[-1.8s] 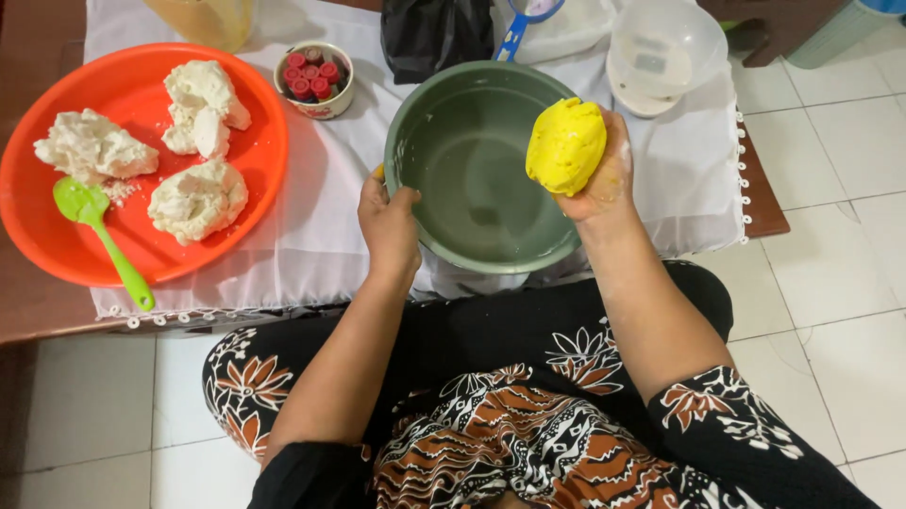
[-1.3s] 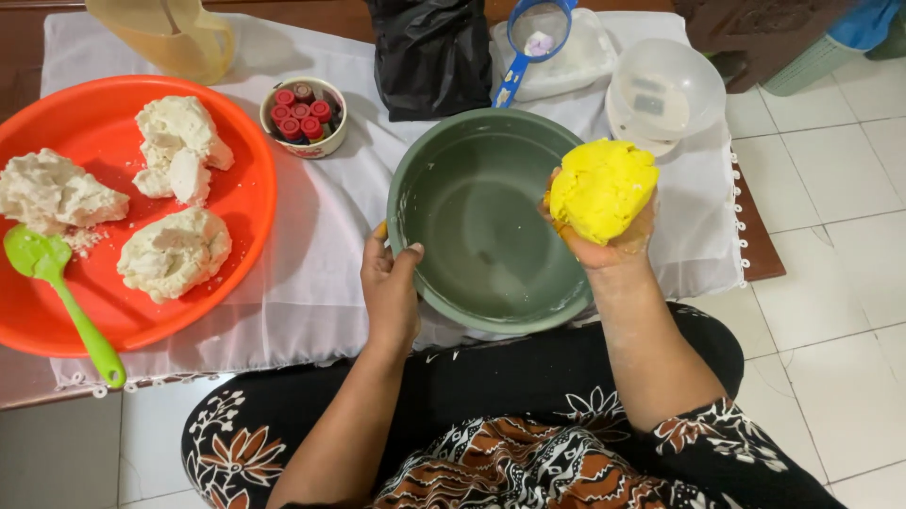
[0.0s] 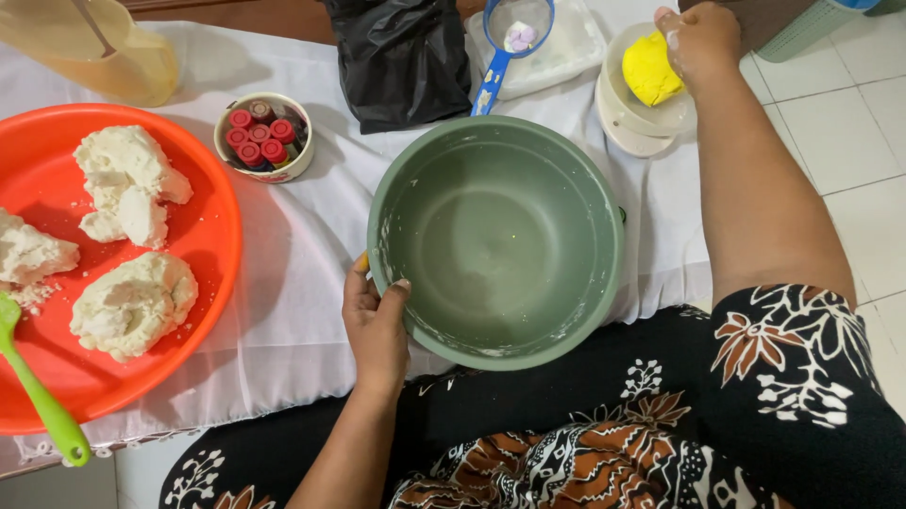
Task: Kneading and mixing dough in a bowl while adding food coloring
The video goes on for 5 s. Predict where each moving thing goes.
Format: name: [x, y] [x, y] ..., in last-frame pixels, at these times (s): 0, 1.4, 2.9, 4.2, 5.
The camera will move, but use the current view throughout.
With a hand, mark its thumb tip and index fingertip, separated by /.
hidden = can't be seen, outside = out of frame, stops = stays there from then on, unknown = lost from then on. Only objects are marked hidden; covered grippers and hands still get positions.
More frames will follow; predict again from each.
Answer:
green plastic mixing bowl: [495, 243] [479, 232] [467, 228] [419, 194] [400, 184]
yellow dough ball: [654, 68] [625, 71] [625, 71] [625, 71] hidden
left hand: [401, 291]/[383, 249] [399, 280]/[366, 243] [390, 279]/[354, 243] [334, 232]/[317, 202] [356, 256]/[343, 235]
right hand: [664, 12]/[676, 34] [498, 222]/[513, 229] [497, 211]/[485, 182] [418, 211]/[414, 188] [126, 122]/[166, 116]

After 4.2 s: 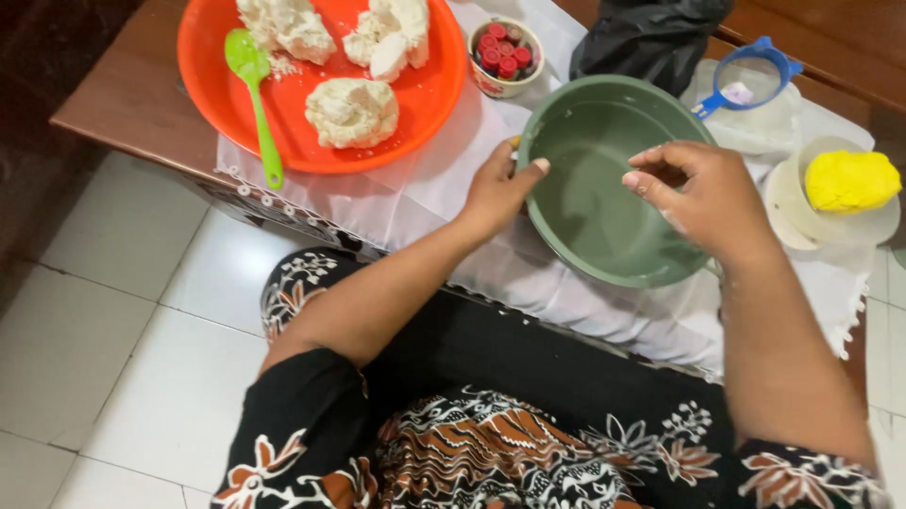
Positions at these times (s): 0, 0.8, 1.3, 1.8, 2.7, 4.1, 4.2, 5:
green plastic mixing bowl: [621, 181] [623, 162] [622, 160] [627, 159] [627, 165] [632, 202] [631, 207] [639, 213]
round lump of white dough: [351, 113] [351, 113] [358, 104] [368, 109] [405, 74] [584, 240] [583, 248] [606, 249]
left hand: [538, 168]/[533, 141] [549, 194]/[531, 178] [556, 192]/[542, 181] [555, 204]/[548, 201] [559, 189]/[538, 167] [545, 185]/[530, 189] [548, 191]/[534, 196] [557, 180]/[543, 188]
right hand: [634, 185]/[640, 168] [426, 7]/[450, 21] [389, 149]/[337, 73] [399, 149]/[347, 100] [448, 121]/[390, 52] [562, 229]/[570, 212] [567, 232]/[573, 222] [591, 207]/[601, 214]

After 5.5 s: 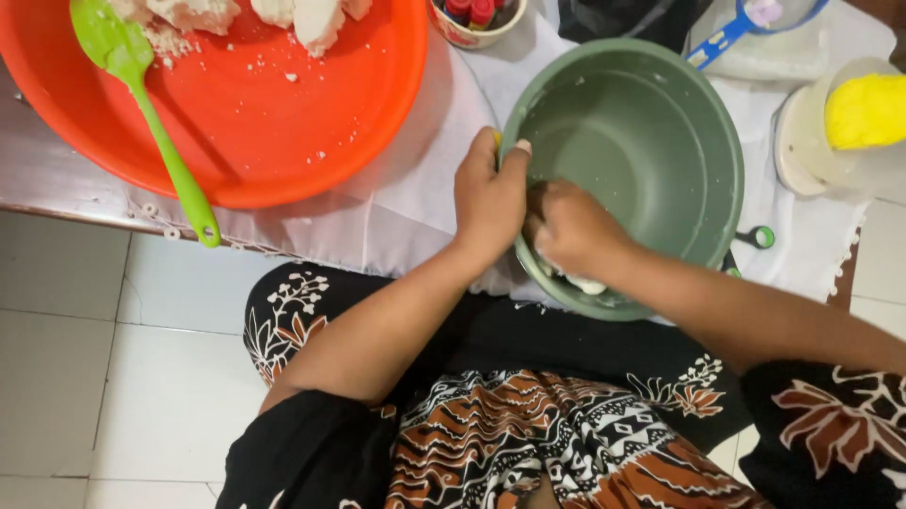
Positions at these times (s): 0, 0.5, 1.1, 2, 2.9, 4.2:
green plastic mixing bowl: [620, 180] [613, 177] [625, 203] [634, 192] [628, 184] [644, 191]
round lump of white dough: [571, 269] [571, 256] [576, 252] [578, 262] [570, 238] [584, 251]
left hand: [524, 145]/[513, 161] [533, 153]/[522, 173] [525, 157]/[514, 173] [550, 170]/[530, 175] [534, 151]/[524, 153] [544, 154]/[534, 159]
right hand: [518, 223]/[529, 221] [527, 186]/[539, 193] [557, 221]/[556, 193] [528, 207]/[552, 204] [546, 245]/[557, 245] [578, 206]/[563, 205]

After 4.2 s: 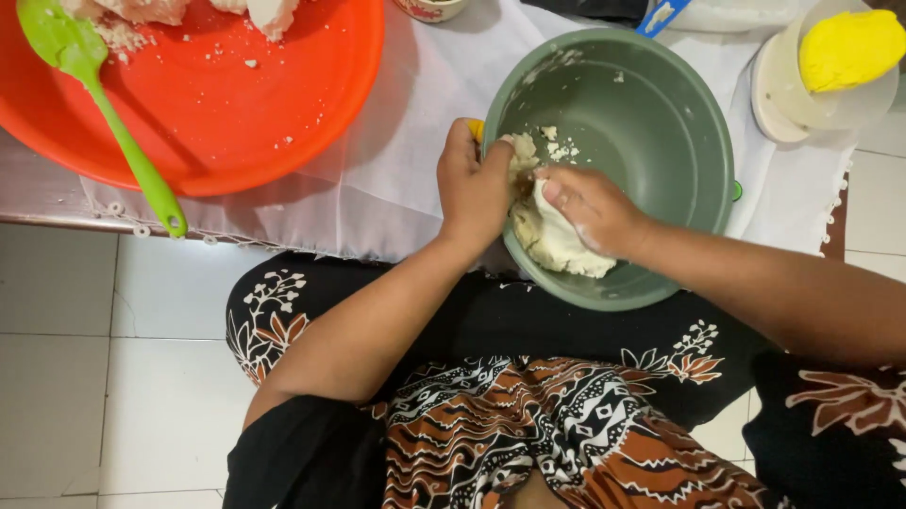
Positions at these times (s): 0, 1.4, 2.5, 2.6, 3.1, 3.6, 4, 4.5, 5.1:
green plastic mixing bowl: [607, 170] [610, 167] [631, 190] [630, 187] [627, 189] [619, 180] [618, 183] [640, 211] [623, 208]
round lump of white dough: [561, 233] [570, 248] [565, 243] [558, 233] [564, 263] [558, 238] [564, 270] [588, 272] [575, 230]
left hand: [507, 141]/[498, 146] [515, 139]/[504, 150] [519, 161]/[514, 167] [531, 161]/[514, 170] [528, 175]/[514, 185] [513, 151]/[508, 155] [526, 181]/[512, 190] [535, 169]/[520, 175] [525, 157]/[520, 160]
right hand: [551, 189]/[537, 189] [541, 229]/[563, 228] [553, 205]/[563, 227] [529, 229]/[527, 227] [517, 204]/[527, 214] [564, 247]/[545, 212] [517, 242]/[546, 239] [526, 228]/[553, 229] [613, 216]/[613, 195]

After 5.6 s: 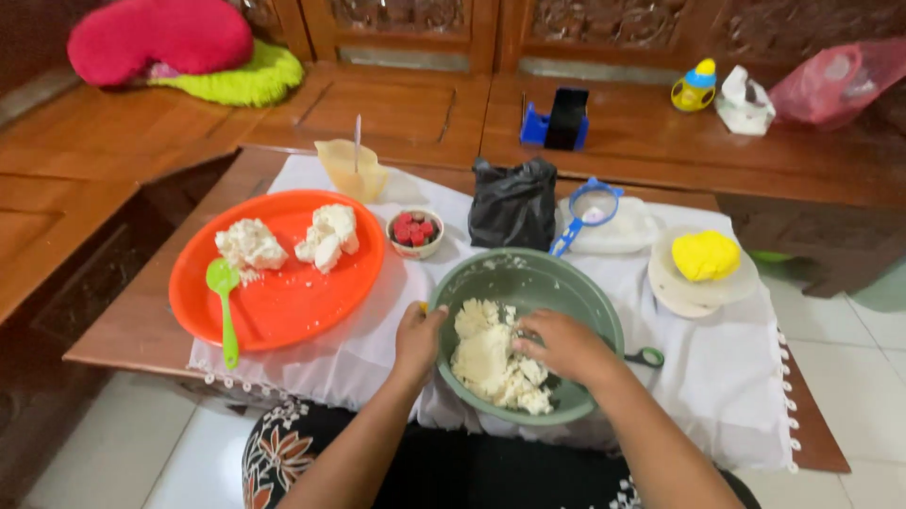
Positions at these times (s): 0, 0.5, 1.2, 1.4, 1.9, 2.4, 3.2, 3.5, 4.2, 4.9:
green plastic mixing bowl: [527, 335] [512, 332] [507, 337] [502, 338] [503, 343] [506, 339] [500, 339] [507, 336] [505, 334] [513, 341]
round lump of white dough: [497, 365] [484, 364] [483, 376] [485, 381] [479, 398] [488, 398] [468, 371] [486, 399] [484, 377] [496, 381]
left hand: [447, 308]/[437, 318] [438, 311]/[429, 321] [434, 315]/[427, 319] [429, 319]/[422, 325] [435, 314]/[430, 321] [437, 321]/[433, 323] [435, 320]/[429, 324] stops
right hand: [516, 342]/[519, 333] [508, 345]/[511, 332] [469, 345]/[482, 334] [487, 364]/[494, 347] [462, 374]/[468, 374] [446, 347]/[458, 357] [443, 387]/[465, 389] [443, 374]/[467, 377] [442, 358]/[449, 363] [466, 331]/[485, 342]

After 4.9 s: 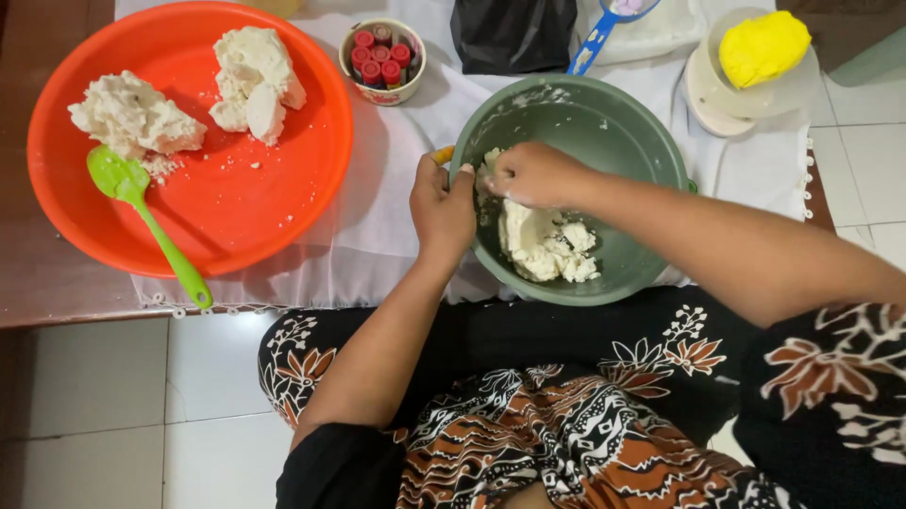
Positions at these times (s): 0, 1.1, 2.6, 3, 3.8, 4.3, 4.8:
green plastic mixing bowl: [569, 189] [597, 181] [564, 150] [590, 173] [590, 183] [575, 172] [571, 171]
round lump of white dough: [538, 238] [547, 242] [516, 221] [525, 239] [537, 249] [520, 254] [530, 258]
left hand: [459, 168]/[453, 154] [497, 192]/[498, 136] [458, 186]/[439, 155] [478, 165]/[482, 130] [488, 190]/[479, 144] [473, 173]/[469, 131] [482, 178]/[466, 140]
right hand: [492, 183]/[520, 193] [502, 190]/[521, 192] [489, 163]/[506, 182] [512, 198]/[507, 208] [501, 194]/[502, 201] [502, 265]/[520, 249] [487, 224]/[510, 226]

